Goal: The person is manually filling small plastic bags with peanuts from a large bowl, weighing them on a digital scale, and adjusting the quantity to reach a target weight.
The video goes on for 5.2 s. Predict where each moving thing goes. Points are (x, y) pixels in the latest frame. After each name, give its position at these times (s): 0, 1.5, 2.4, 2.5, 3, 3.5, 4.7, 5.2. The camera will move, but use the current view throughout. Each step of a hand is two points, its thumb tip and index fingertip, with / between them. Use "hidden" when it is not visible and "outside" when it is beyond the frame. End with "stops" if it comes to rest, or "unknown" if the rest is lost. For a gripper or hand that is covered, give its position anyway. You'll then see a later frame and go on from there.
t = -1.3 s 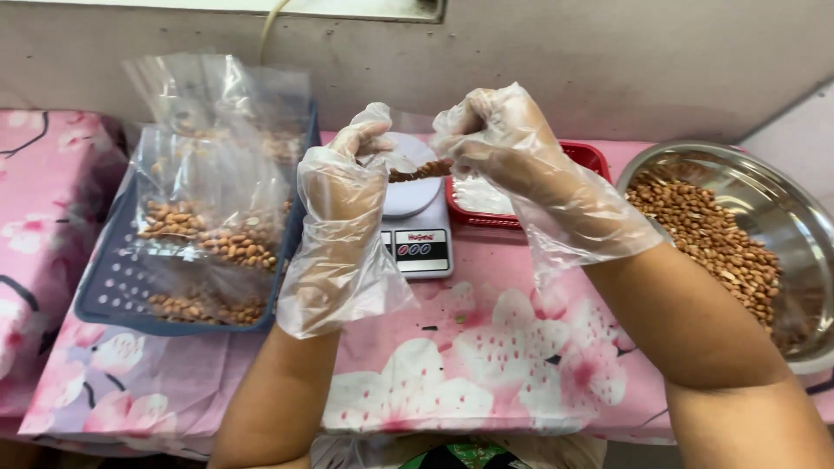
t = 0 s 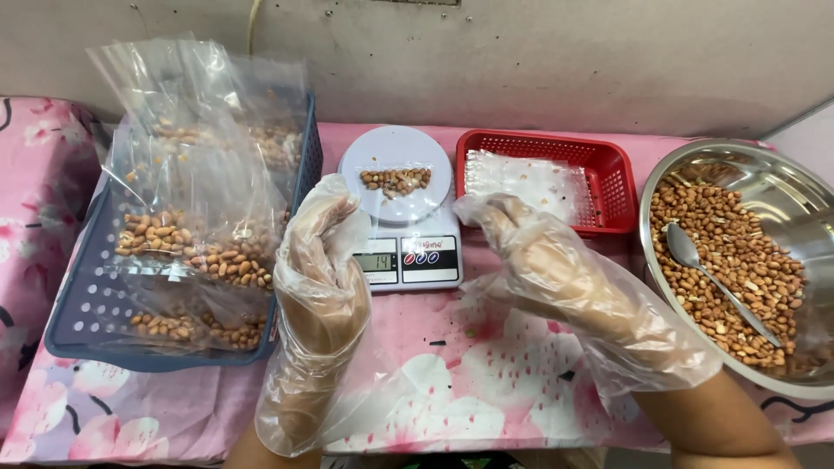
small clear plastic bag of peanuts: (396, 185) (420, 199) (600, 285) (608, 290) (563, 280) (569, 285) (565, 286) (557, 287)
metal spoon: (710, 276) (710, 276) (719, 275) (722, 275) (770, 274) (750, 276) (759, 267) (730, 289)
left hand: (341, 235)/(350, 188) (386, 228)/(314, 186) (580, 234)/(584, 223) (580, 239)/(586, 243) (532, 235)/(559, 251) (536, 237)/(564, 250) (535, 240)/(576, 255) (528, 239)/(556, 249)
right hand: (455, 293)/(459, 207) (417, 197)/(437, 206) (732, 298)/(744, 307) (740, 298)/(753, 310) outside/(797, 272) (793, 289)/(760, 272) (801, 284)/(775, 269) (785, 302)/(750, 281)

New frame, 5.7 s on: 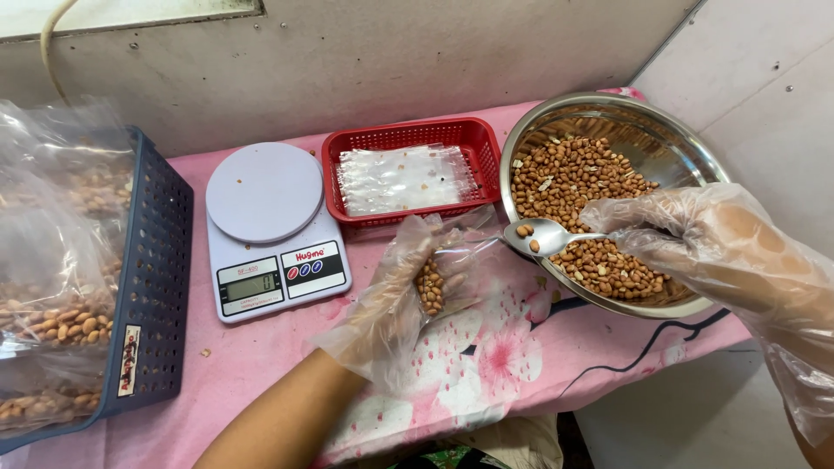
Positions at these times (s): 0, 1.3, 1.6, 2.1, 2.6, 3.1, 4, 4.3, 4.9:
small clear plastic bag of peanuts: (446, 274) (455, 283) (450, 270) (409, 200) (364, 146) (229, 157) (254, 195) (254, 195) (251, 201)
metal spoon: (573, 237) (558, 238) (503, 228) (588, 217) (583, 216) stops
left hand: (422, 221)/(458, 225) (452, 224)/(507, 236) (411, 224)/(459, 225) (369, 179)/(392, 178) (301, 151)/(337, 115) (202, 170)/(223, 164) (230, 232)/(215, 218) (235, 246)/(213, 226) (184, 262)/(173, 221)
right hand: (614, 239)/(592, 222) (594, 239)/(583, 217) (521, 214)/(526, 241) (615, 217)/(613, 218) (396, 116)/(405, 122) (264, 157)/(263, 158) (388, 173)/(356, 170) (356, 216)/(335, 192) (285, 229)/(274, 218)

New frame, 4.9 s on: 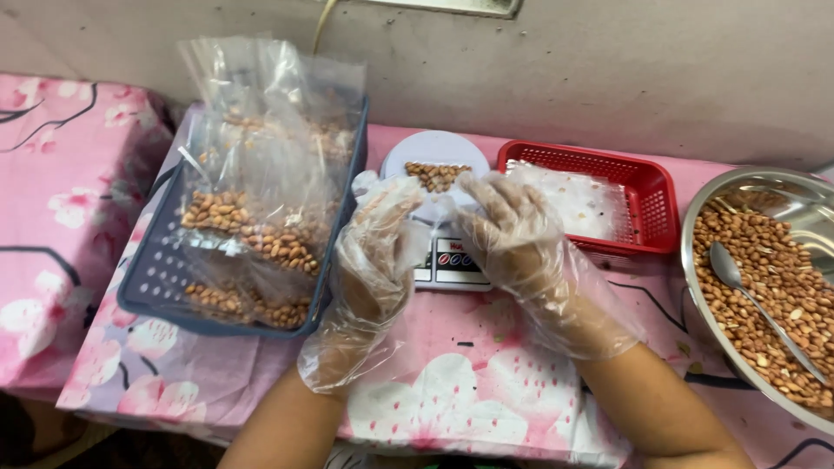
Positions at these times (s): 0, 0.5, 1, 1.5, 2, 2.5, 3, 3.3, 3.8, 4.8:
small clear plastic bag of peanuts: (437, 185) (431, 169) (188, 215) (194, 215) (200, 217) (227, 207) stops
small clear plastic bag: hidden hidden hidden hidden hidden hidden hidden hidden (569, 193) (570, 155)
left hand: (411, 227)/(411, 189) (425, 321)/(431, 327) (57, 284)/(63, 252) (244, 287)/(221, 237) (231, 292)/(212, 248) (238, 257)/(228, 223) (241, 288)/(251, 262) (493, 316)/(498, 294) (552, 223)/(563, 191) (540, 181)/(546, 135)
right hand: (458, 219)/(454, 207) (477, 121)/(475, 125) (175, 167)/(173, 182) (215, 185)/(220, 189) (199, 206)/(179, 194) (318, 235)/(284, 217) (381, 244)/(357, 205) (594, 194)/(599, 162) (574, 218)/(604, 185) (639, 172)/(639, 177)

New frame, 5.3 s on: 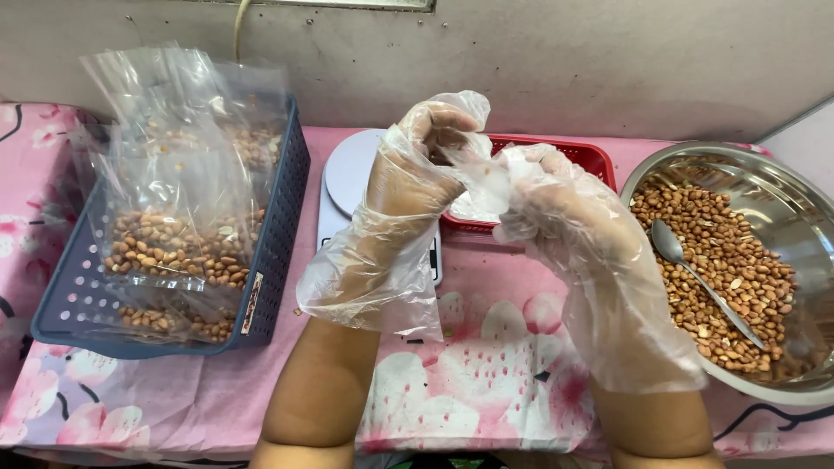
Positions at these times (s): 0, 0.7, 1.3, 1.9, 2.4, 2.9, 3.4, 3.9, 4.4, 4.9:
metal spoon: (697, 275) (697, 275) (697, 275) (699, 275) (700, 274) (811, 273) outside (828, 282) (818, 272) (819, 272)
small clear plastic bag: (480, 165) (526, 140) (514, 127) (559, 200) (576, 222) (647, 246) (667, 259) (648, 259) (637, 254) (633, 253)
left hand: (472, 150)/(471, 128) (494, 210)/(498, 139) (526, 172)/(488, 180) (580, 196)/(579, 206) (570, 224)/(564, 220) (651, 246)/(654, 232) (692, 250)/(692, 232) (659, 250)/(659, 238) (645, 241)/(643, 232) (636, 241)/(631, 235)
right hand: (529, 190)/(505, 165) (576, 146)/(591, 132) (549, 158)/(543, 165) (608, 227)/(631, 244) (696, 283)/(715, 296) (815, 293)/(823, 296) outside outside outside outside

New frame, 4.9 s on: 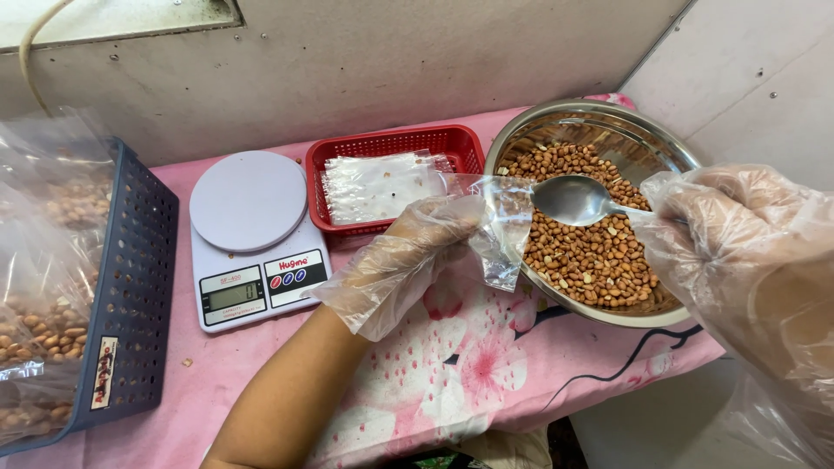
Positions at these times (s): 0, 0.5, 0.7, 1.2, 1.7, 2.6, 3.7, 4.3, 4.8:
metal spoon: (616, 208) (539, 235) (522, 227) (546, 184) (549, 190) (588, 220) (649, 182) (639, 160) (616, 137)
small clear plastic bag: (489, 225) (499, 231) (492, 225) (531, 183) (535, 192) (481, 197) (600, 191) (592, 172) (581, 188)
left hand: (485, 214)/(486, 208) (493, 201)/(493, 210) (463, 194)/(496, 201) (531, 289)/(458, 139) (532, 208)/(517, 141) (481, 236)/(458, 157) (637, 254)/(581, 128) (600, 194)/(557, 107) (527, 156)/(566, 164)
right hand: (662, 217)/(662, 204) (564, 209)/(565, 222) (519, 231)/(570, 219) (626, 154)/(626, 160) (633, 168)/(621, 145) (614, 225)/(594, 211) (690, 188)/(656, 170) (668, 156)/(689, 139) (681, 126)/(737, 49)

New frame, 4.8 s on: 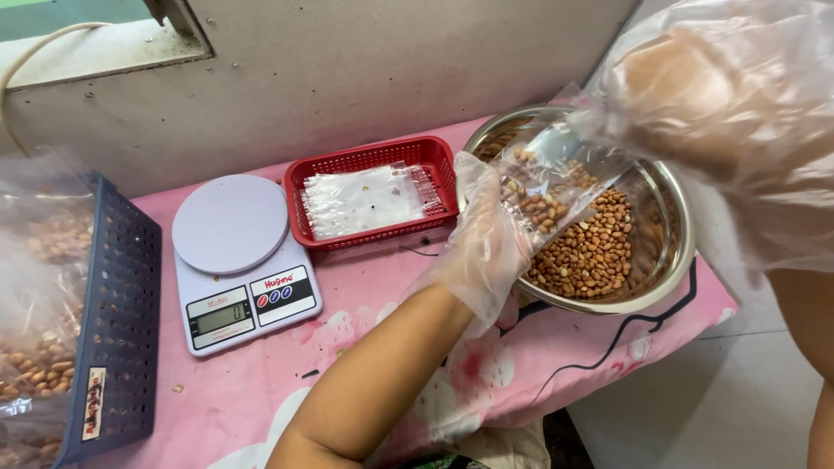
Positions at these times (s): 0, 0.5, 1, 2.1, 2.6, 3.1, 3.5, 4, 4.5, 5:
metal spoon: (571, 135) (589, 174) (566, 202) (578, 178) (537, 220) stops
small clear plastic bag: (547, 186) (456, 169) (460, 213) (444, 169) (438, 159) (389, 170) (240, 216) (175, 212) (183, 225) (183, 225)
left hand: (494, 159)/(532, 165) (441, 135)/(441, 155) (434, 177)/(461, 178) (412, 153)/(424, 162) (396, 157)/(423, 147) (396, 178)/(373, 174) (268, 214)/(253, 215) (139, 282)/(134, 240) (108, 312)/(121, 252) (121, 318)/(169, 279)
right hand: (626, 122)/(671, 48) (604, 152)/(620, 186) (600, 213)/(577, 203) (593, 175)/(586, 179) (526, 170)/(525, 158) (421, 156)/(436, 151) (247, 192)/(275, 186) (196, 178)/(202, 165) (270, 145)/(262, 124) (301, 123)/(297, 120)

